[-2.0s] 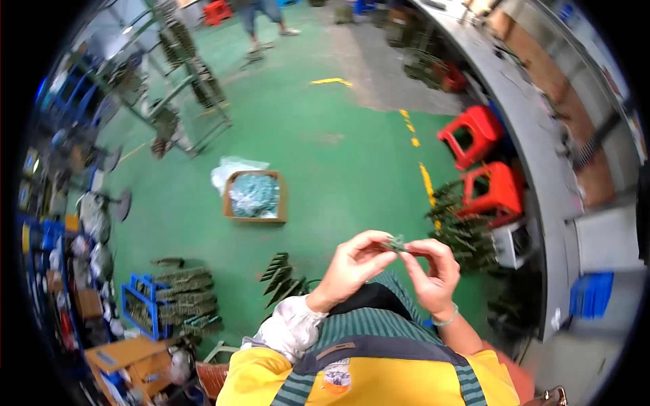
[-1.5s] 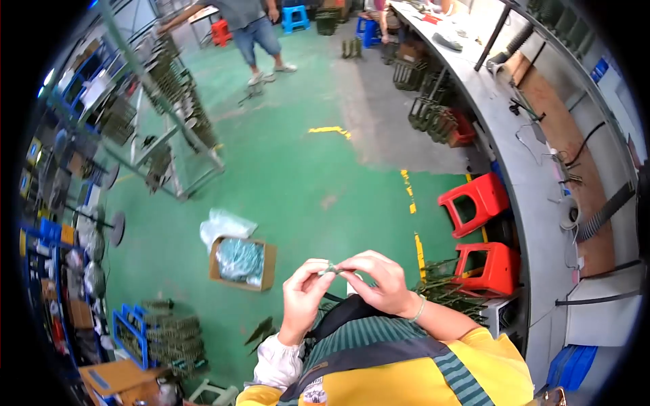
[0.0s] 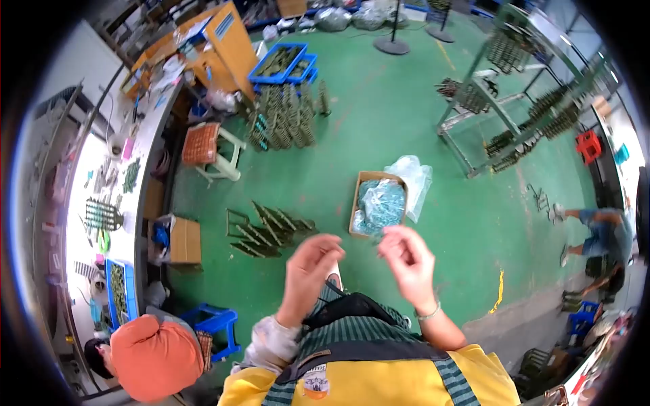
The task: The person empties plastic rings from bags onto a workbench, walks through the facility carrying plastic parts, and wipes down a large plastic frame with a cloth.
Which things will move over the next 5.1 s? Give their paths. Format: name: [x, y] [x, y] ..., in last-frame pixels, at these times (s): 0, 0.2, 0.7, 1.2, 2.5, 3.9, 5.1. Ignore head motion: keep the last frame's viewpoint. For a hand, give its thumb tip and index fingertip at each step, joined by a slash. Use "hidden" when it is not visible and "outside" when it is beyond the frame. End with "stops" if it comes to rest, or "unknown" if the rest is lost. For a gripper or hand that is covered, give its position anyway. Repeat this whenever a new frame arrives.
small green plastic ring: [378, 236] [332, 159] [297, 29] outside outside [513, 4] outside
left hand: [335, 255]/[336, 246] [259, 188]/[265, 181] [263, 93]/[268, 90] [304, 7]/[309, 5] outside [513, 4]/[513, 4] outside
right hand: [387, 249]/[389, 231] [335, 173]/[339, 152] [301, 33]/[307, 23] outside outside [515, 6]/[515, 5] outside

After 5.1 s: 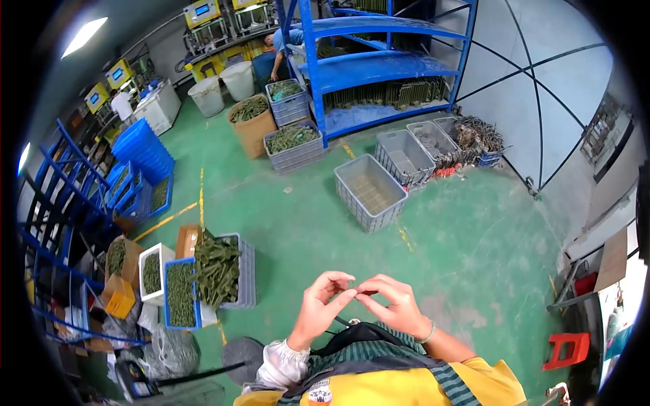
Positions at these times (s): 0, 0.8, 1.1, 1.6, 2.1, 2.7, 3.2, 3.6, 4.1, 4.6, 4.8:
small green plastic ring: [353, 286] [232, 110] [220, 90] [199, 81] [179, 83] [202, 63] [212, 63] [224, 56] [228, 50] [235, 42] [240, 45]
left hand: [352, 293]/[351, 277] [233, 114]/[231, 111] [220, 95]/[220, 94] [199, 85]/[199, 85] [179, 85]/[179, 85] [202, 64]/[202, 65] [211, 63]/[212, 63] [223, 58]/[224, 58] [227, 52]/[228, 52] [234, 43]/[235, 42] [239, 44]/[240, 44]
right hand: [360, 298]/[359, 289] [237, 107]/[236, 105] [223, 89]/[222, 86] [200, 80]/[199, 78] [180, 81]/[179, 80] [202, 64]/[202, 61] [222, 66]/[224, 66] [223, 56]/[225, 55] [226, 50]/[228, 49] [234, 44]/[236, 40] [239, 46]/[243, 44]

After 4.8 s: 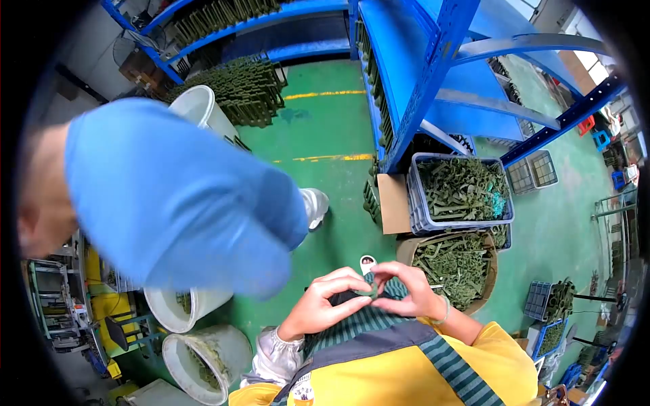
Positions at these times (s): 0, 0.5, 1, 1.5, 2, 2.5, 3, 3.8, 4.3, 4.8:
small green plastic ring: [372, 291] [332, 216] [301, 218] [299, 192] [379, 219] [435, 332] [325, 287] hidden hidden [268, 355]
large olive slatted plastic frame: [373, 198] [373, 201] [374, 210] [346, 205] [382, 268] [406, 330] [364, 289] [257, 212] [243, 216] [257, 295]
left hand: [362, 301]/[366, 291] [330, 222]/[331, 216] [301, 221]/[301, 217] [296, 193]/[300, 193] [373, 221]/[379, 220] [431, 336]/[435, 333] [326, 293]/[329, 284] [224, 193]/[220, 199] [198, 195]/[202, 198] [263, 352]/[264, 347]
right hand: [371, 298]/[370, 271] [370, 205]/[374, 199] [365, 195]/[366, 200] [350, 195]/[353, 193] [392, 318]/[394, 311] [426, 392]/[428, 389] [376, 317]/[376, 308] [231, 209]/[229, 198] [210, 189]/[210, 189] [228, 316]/[230, 313]

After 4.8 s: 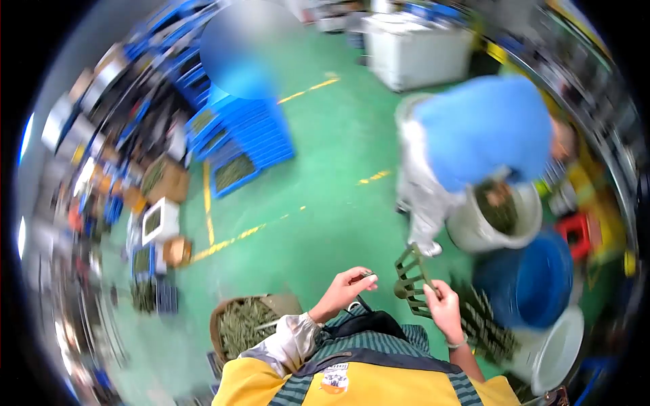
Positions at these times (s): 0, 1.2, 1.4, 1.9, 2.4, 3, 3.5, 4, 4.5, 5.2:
small green plastic ring: [366, 275] hidden hidden [93, 333] [89, 349] [99, 371] [99, 366] [100, 333] [115, 306] [168, 229]
large olive slatted plastic frame: [414, 281] [115, 267] [116, 284] [119, 324] [107, 336] [118, 369] [118, 374] [153, 353] [183, 346] [233, 347]
left hand: [370, 278]/[373, 280] [128, 309]/[128, 304] [130, 321]/[128, 316] [94, 335]/[93, 333] [89, 351]/[88, 348] [98, 372]/[98, 371] [99, 365]/[99, 367] [100, 332]/[100, 335] [114, 304]/[115, 308] [167, 226]/[169, 231]
right hand: [422, 288]/[422, 289] [108, 235]/[111, 239] [108, 259]/[110, 261] [117, 320]/[118, 321] [109, 342]/[110, 344] [119, 368]/[121, 369] [116, 368]/[120, 368] [147, 345]/[149, 343] [173, 345]/[174, 343] [205, 319]/[206, 320]

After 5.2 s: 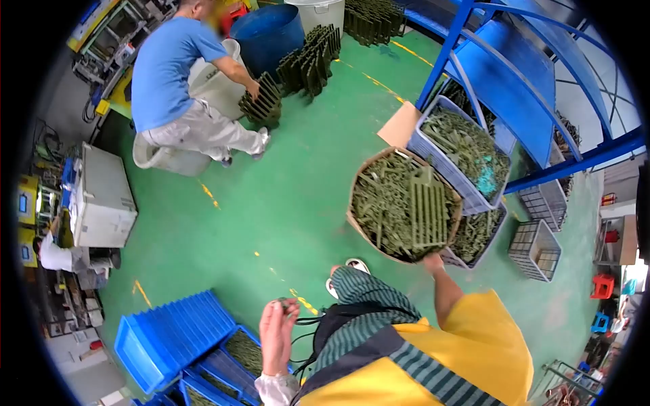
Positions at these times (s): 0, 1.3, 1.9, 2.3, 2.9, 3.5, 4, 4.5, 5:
small green plastic ring: [283, 303] [286, 8] [315, 14] [319, 7] outside outside outside [278, 10] [253, 91]
large olive slatted plastic frame: hidden hidden [326, 30] [339, 25] outside outside outside [302, 3] [243, 82]
left hand: [276, 304]/[286, 301] [283, 8]/[286, 9] [313, 13]/[315, 15] [319, 5]/[321, 7] outside outside outside [277, 10]/[278, 11] [257, 90]/[255, 90]
right hand: [425, 268]/[426, 267] [349, 60]/[350, 64] [333, 26]/[332, 26] [345, 22]/[346, 24] outside outside outside outside [241, 72]/[239, 76]

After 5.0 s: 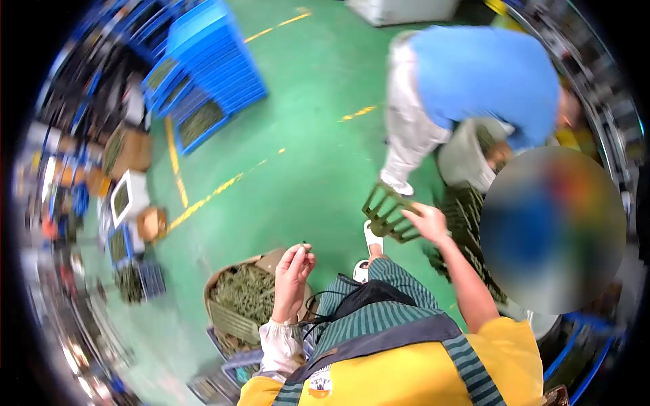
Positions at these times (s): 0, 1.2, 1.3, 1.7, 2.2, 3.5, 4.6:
small green plastic ring: [306, 244] [121, 303] [117, 311] hidden hidden hidden hidden
large olive slatted plastic frame: [392, 213] [97, 270] [88, 277] [103, 281] [94, 367] [87, 363] [63, 305]
left hand: [301, 251]/[307, 247] [122, 305]/[122, 302] [118, 312]/[118, 309] [117, 350]/[118, 349] [113, 391]/[108, 384] [90, 369]/[90, 369] [61, 310]/[61, 309]
right hand: [406, 216]/[408, 209] [93, 249]/[95, 250] [82, 254]/[83, 257] [98, 288]/[97, 284] [79, 343]/[83, 347] [88, 365]/[86, 364] [61, 299]/[60, 298]

